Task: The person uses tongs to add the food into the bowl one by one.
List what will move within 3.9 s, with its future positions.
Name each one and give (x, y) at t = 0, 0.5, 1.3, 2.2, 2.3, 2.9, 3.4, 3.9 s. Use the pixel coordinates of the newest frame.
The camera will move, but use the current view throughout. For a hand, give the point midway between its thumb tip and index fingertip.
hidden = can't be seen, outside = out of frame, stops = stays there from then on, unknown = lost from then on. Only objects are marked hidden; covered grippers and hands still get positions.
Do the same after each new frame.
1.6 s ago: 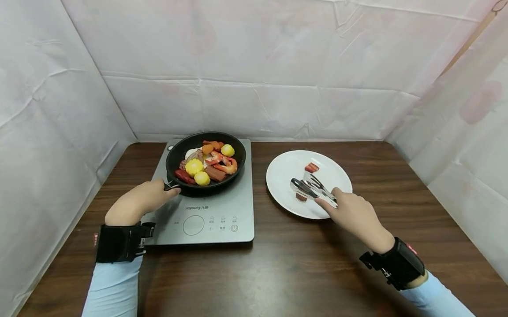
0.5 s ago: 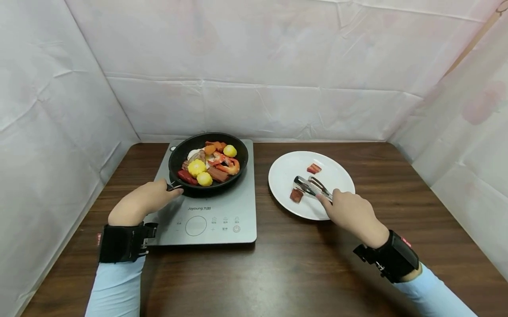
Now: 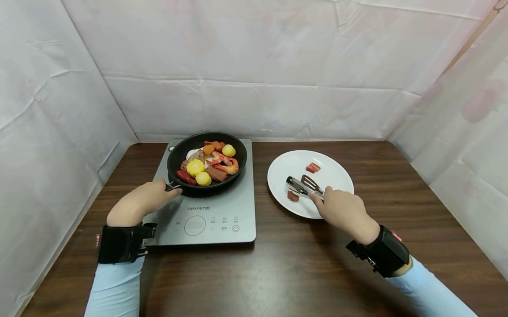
metal tongs: (308, 188) (300, 189) (303, 192) (301, 182) (302, 178) (300, 163) (288, 156) (271, 139)
long reddish-brown meat slice: (294, 193) (289, 189) (290, 186) (286, 177) (286, 171) (282, 159) (267, 152) (249, 137)
right hand: (321, 202) (311, 201) (315, 204) (313, 194) (313, 189) (311, 175) (301, 166) (284, 148)

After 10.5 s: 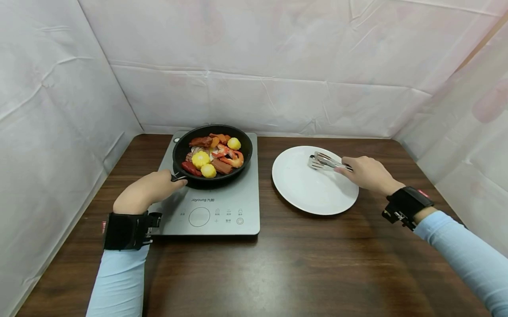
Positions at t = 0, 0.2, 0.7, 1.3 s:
metal tongs: (329, 163) (326, 160) (308, 152) (261, 148)
small striped pork belly piece: (317, 161) (314, 159) (294, 151) (245, 147)
right hand: (339, 168) (337, 166) (320, 161) (274, 156)

